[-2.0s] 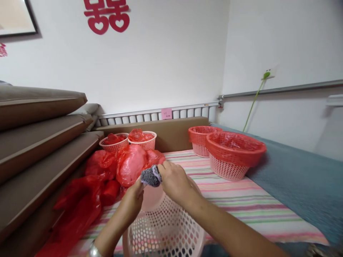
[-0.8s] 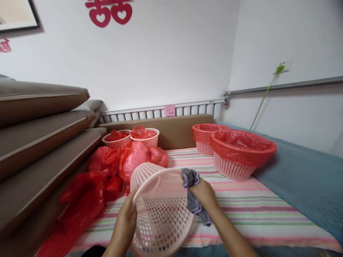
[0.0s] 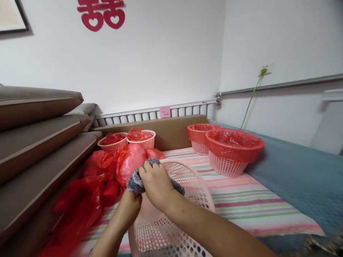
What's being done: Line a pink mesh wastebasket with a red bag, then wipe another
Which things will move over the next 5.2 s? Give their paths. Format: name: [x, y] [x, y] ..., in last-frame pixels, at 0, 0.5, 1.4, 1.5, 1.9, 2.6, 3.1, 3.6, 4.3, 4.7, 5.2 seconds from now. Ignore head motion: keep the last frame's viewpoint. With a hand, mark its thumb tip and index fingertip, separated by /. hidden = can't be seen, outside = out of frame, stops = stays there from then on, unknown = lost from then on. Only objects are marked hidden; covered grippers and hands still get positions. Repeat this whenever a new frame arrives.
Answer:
gray cloth with purple trim: [137, 182] [161, 166] [159, 167] [176, 166] [157, 172] [171, 169] [133, 185] [181, 181] [136, 183] [181, 172] [146, 177]
left hand: [142, 190]/[151, 175] [144, 194]/[148, 175] [144, 204]/[142, 184] [145, 208]/[141, 188] [143, 195]/[148, 178] [141, 199]/[142, 181] [140, 204]/[140, 185] [140, 208]/[135, 189] [140, 194]/[144, 184] [143, 201]/[144, 180] [143, 193]/[151, 174]
right hand: [144, 172]/[143, 173] [171, 165]/[165, 159] [169, 169]/[163, 159] [181, 167]/[177, 161] [170, 170]/[164, 165] [178, 170]/[174, 160] [144, 182]/[136, 170] [183, 171]/[181, 167] [148, 174]/[141, 167] [185, 169]/[182, 162] [159, 177]/[155, 167]

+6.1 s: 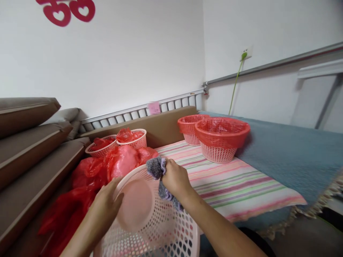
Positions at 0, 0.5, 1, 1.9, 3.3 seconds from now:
pink mesh wastebasket: [150, 216] [153, 218] [151, 217] [145, 221] [162, 205]
gray cloth with purple trim: [160, 176] [130, 181] [174, 186] [185, 203] [182, 206]
left hand: [123, 191]/[123, 178] [123, 199]/[128, 187] [124, 197]/[127, 183] [117, 206]/[120, 191] [128, 201]/[132, 182]
right hand: [167, 171]/[163, 165] [143, 176]/[137, 165] [175, 175]/[172, 170] [178, 184]/[174, 176] [184, 211]/[176, 184]

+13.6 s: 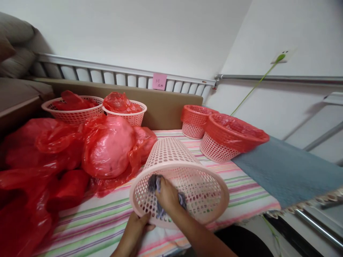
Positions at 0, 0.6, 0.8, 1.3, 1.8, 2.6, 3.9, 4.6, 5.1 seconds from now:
gray cloth with purple trim: [159, 191] [164, 184] [157, 193] [165, 199] [165, 189] [165, 179] [161, 194] stops
left hand: [154, 210]/[153, 209] [153, 208]/[154, 206] [154, 210]/[154, 207] [154, 209]/[153, 206] [154, 209]/[153, 207] [154, 208]/[154, 206] [144, 201]/[148, 203] [145, 202]/[147, 207] [144, 202]/[147, 208]
right hand: [159, 189]/[160, 179] [158, 169]/[160, 165] [157, 194]/[159, 185] [167, 181]/[165, 176] [157, 202]/[157, 186] [161, 166]/[159, 161] [168, 179]/[167, 177] [165, 176]/[163, 177] [164, 180]/[162, 175]

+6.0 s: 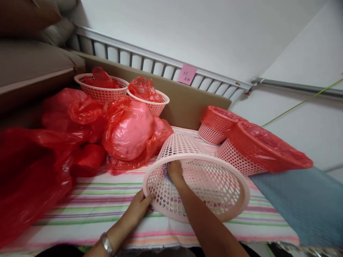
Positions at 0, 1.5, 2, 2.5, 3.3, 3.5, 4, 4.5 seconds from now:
pink mesh wastebasket: [193, 180] [190, 178] [193, 180] [190, 179] [185, 179] stops
gray cloth with purple trim: [168, 173] [167, 182] [169, 198] [167, 177] [160, 206] [162, 199] [165, 173] [158, 203]
left hand: [155, 192]/[156, 194] [154, 191]/[154, 198] [159, 199]/[159, 207] [155, 193]/[156, 201] [154, 191]/[153, 200] [154, 192]/[153, 199] [152, 190]/[153, 199] [152, 191]/[153, 203]
right hand: [171, 164]/[171, 157] [167, 168]/[166, 163] [172, 195]/[169, 183] [169, 160]/[169, 154] [166, 213]/[161, 200] [167, 197]/[163, 186] [168, 161]/[168, 155] [162, 200]/[160, 190]

